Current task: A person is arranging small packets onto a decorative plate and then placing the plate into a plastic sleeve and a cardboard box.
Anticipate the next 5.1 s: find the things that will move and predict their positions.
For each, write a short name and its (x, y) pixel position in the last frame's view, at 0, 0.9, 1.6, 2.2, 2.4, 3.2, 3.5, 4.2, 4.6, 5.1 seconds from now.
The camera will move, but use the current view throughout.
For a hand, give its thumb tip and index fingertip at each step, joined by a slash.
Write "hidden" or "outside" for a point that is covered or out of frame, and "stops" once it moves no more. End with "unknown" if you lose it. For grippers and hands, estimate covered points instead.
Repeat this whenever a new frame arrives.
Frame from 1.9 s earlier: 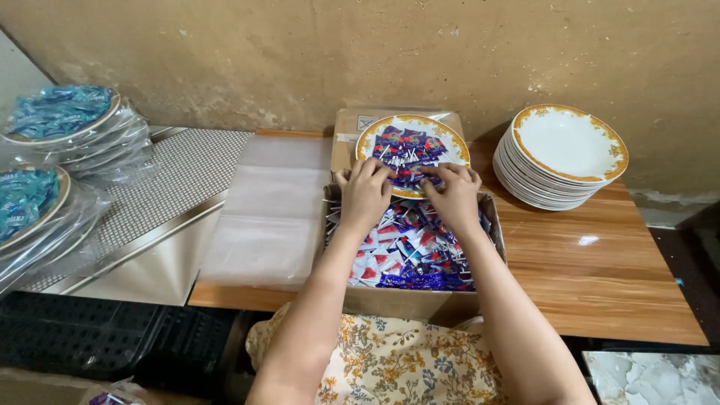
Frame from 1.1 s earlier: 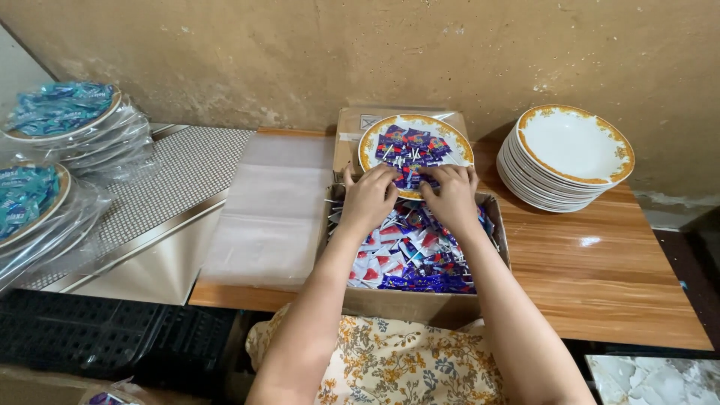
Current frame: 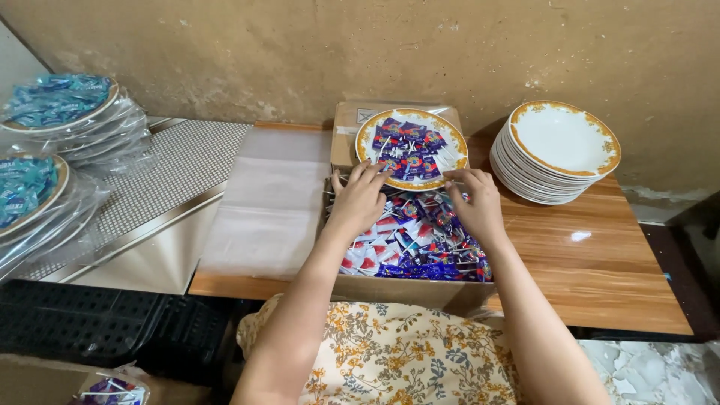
purple wrapped lollipop: hidden hidden (368, 203) (360, 178) (361, 177) (363, 175) (352, 162) (351, 158) (364, 164) (367, 162)
blue lollipop in purple and white wrapper: hidden hidden hidden hidden hidden hidden (393, 239) (429, 217) (436, 209) (461, 170)
left hand: (378, 197)/(390, 175) (363, 241)/(356, 225) (375, 213)/(378, 197) (368, 189)/(365, 173) (370, 189)/(367, 173) (365, 183)/(364, 171) (352, 168)/(348, 161) (352, 163)/(350, 157) (376, 171)/(365, 159) (372, 167)/(369, 158)
right hand: (447, 186)/(445, 177) (420, 247)/(415, 240) (393, 258)/(392, 234) (403, 255)/(391, 228) (395, 267)/(387, 226) (411, 231)/(408, 225) (402, 233)/(399, 228) (437, 181)/(433, 189) (436, 218)/(451, 168) (458, 177)/(468, 166)

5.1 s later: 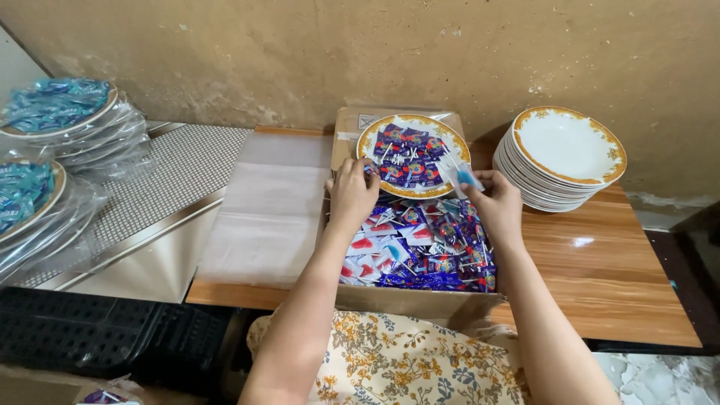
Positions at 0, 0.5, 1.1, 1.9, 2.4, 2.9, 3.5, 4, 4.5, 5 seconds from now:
purple wrapped lollipop: (369, 170) (373, 171) (372, 169) (370, 165) (377, 171) (383, 174) (386, 174) (385, 172) stops
blue lollipop in purple and white wrapper: (466, 179) (478, 174) (478, 174) (481, 174) (472, 171) (473, 173) (459, 172) (449, 172) stops
left hand: (374, 175)/(372, 165) (379, 180)/(377, 168) (376, 175)/(373, 165) (374, 171)/(371, 168) (383, 175)/(377, 167) (393, 186)/(384, 169) (384, 179)/(386, 172) (381, 177)/(385, 170) (381, 177)/(387, 170) (370, 193)/(369, 190)
right hand: (463, 186)/(473, 174) (478, 176)/(485, 165) (477, 178)/(482, 167) (479, 180)/(480, 169) (471, 178)/(469, 168) (472, 178)/(470, 169) (464, 180)/(459, 171) (454, 184)/(451, 173) (446, 185)/(443, 177) (453, 201)/(457, 197)

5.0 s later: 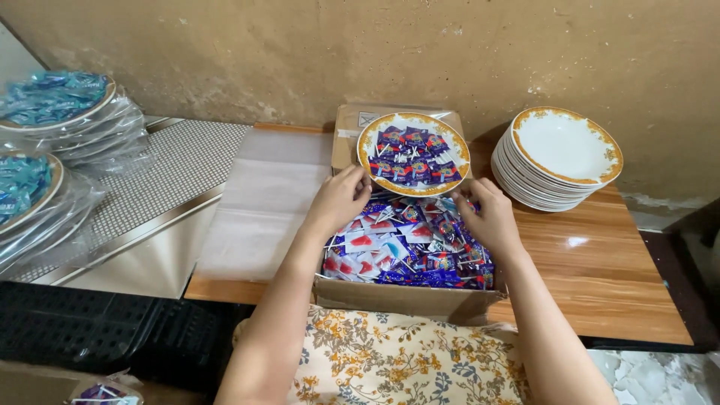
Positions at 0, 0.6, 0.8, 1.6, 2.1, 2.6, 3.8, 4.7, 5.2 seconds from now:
purple wrapped lollipop: hidden hidden hidden (463, 229) (472, 218) (474, 204) (459, 171) stops
blue lollipop in purple and white wrapper: (394, 247) (394, 247) (394, 247) (394, 247) (394, 250) (395, 253) (409, 177) (403, 174) (390, 171)
left hand: (369, 189)/(368, 187) (352, 241)/(354, 240) (351, 240)/(354, 242) (386, 254)/(390, 243) (393, 263)/(395, 242) (394, 265)/(398, 242) (402, 186)/(412, 179) (399, 181)/(406, 173) (385, 177)/(389, 170)
right hand: (451, 198)/(455, 194) (467, 253)/(469, 237) (468, 259)/(464, 238) (456, 240)/(457, 225) (461, 223)/(472, 194) (469, 208)/(482, 197) (458, 177)/(460, 161) (459, 181)/(453, 161) (454, 175)/(457, 170)

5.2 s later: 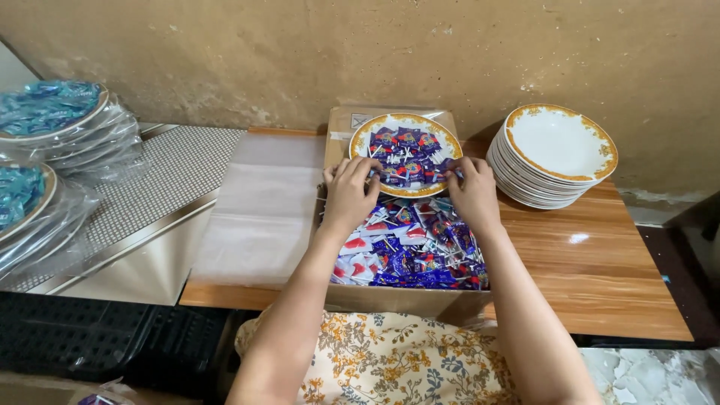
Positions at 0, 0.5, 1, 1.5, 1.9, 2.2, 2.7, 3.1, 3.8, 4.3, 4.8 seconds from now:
purple wrapped lollipop: (448, 168) (426, 180) (424, 182) (422, 182) (422, 183) (448, 175) (455, 170) (441, 165) stops
blue lollipop in purple and white wrapper: (381, 172) (381, 172) (382, 173) (399, 181) (412, 184) stops
left hand: (376, 178)/(380, 171) (375, 176)/(382, 168) (376, 175)/(381, 168) (387, 181)/(396, 176) (407, 186)/(415, 176) (412, 201)/(416, 187) (412, 200)/(413, 189) (410, 199)/(411, 188) (371, 201)/(371, 200) (381, 241)/(386, 227) (397, 247)/(411, 232)
right hand: (448, 174)/(450, 170) (434, 187)/(424, 179) (424, 191)/(421, 186) (424, 195)/(418, 185) (426, 180)/(420, 179) (460, 175)/(456, 171) (472, 163)/(456, 163) (450, 165)/(447, 158) (462, 238)/(464, 231) (452, 235)/(453, 227) (444, 250)/(442, 238)

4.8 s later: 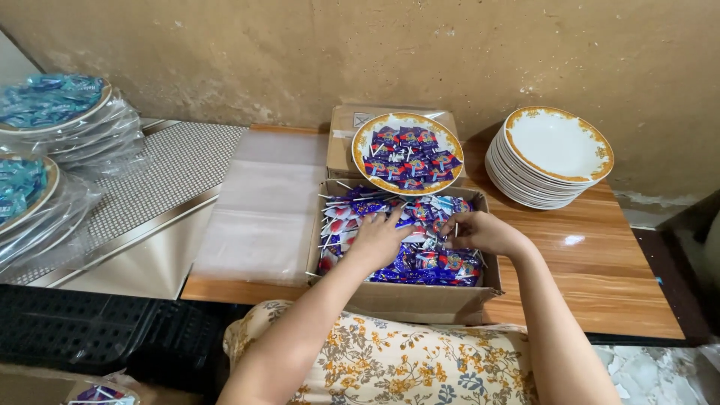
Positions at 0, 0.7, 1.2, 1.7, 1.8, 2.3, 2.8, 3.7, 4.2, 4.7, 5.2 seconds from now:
purple wrapped lollipop: hidden (466, 225) (456, 190) (434, 169) (433, 166) (428, 168) (426, 170) (443, 158) stops
purple wrapped lollipop: hidden hidden (382, 169) (386, 167) (387, 167) (393, 169) stops
left hand: (398, 243)/(412, 230) (411, 235)/(415, 228) (381, 181)/(387, 171) (385, 176)/(392, 168) (386, 177)/(391, 168) (394, 178)/(396, 168) (397, 181)/(399, 159) (383, 180)/(388, 169) (376, 213)/(373, 212) (353, 216)/(358, 214) (354, 214)/(357, 195)
right hand: (445, 247)/(443, 235) (469, 216)/(460, 193) (451, 194)/(477, 152) (421, 174)/(439, 141) (426, 172)/(437, 156) (423, 177)/(423, 164) (422, 179)/(425, 169) (437, 174)/(442, 170) (439, 258)/(436, 246) (452, 234)/(455, 222) (452, 240)/(437, 226)

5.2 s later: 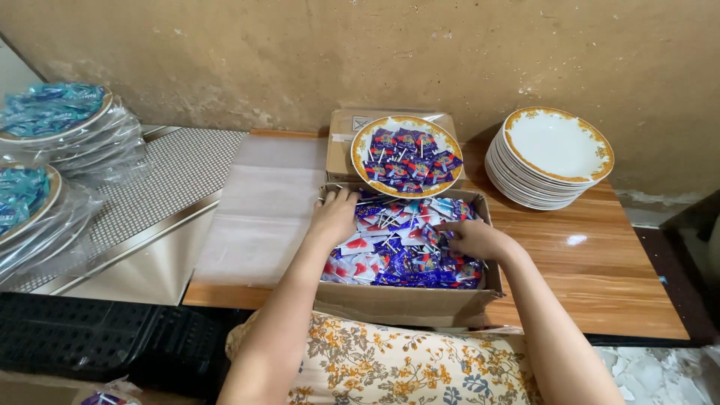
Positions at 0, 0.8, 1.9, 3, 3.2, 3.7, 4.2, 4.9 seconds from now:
blue lollipop in purple and white wrapper: hidden hidden (354, 194) (373, 159) (375, 159) (371, 154) stops
purple wrapped lollipop: hidden hidden (453, 197) (447, 159) (445, 159) (442, 156) stops
left hand: (354, 219)/(357, 200) (363, 243)/(379, 225) (354, 204)/(355, 181) (389, 177)/(384, 166) (389, 173)/(383, 162) (375, 164)/(373, 158) (348, 209)/(350, 208) (370, 244)/(374, 230)
right hand: (452, 243)/(437, 230) (450, 238)/(434, 230) (449, 207)/(452, 196) (446, 171)/(451, 157) (446, 167)/(449, 157) (444, 162)/(445, 154) (449, 210)/(452, 204) (450, 230)/(452, 226)

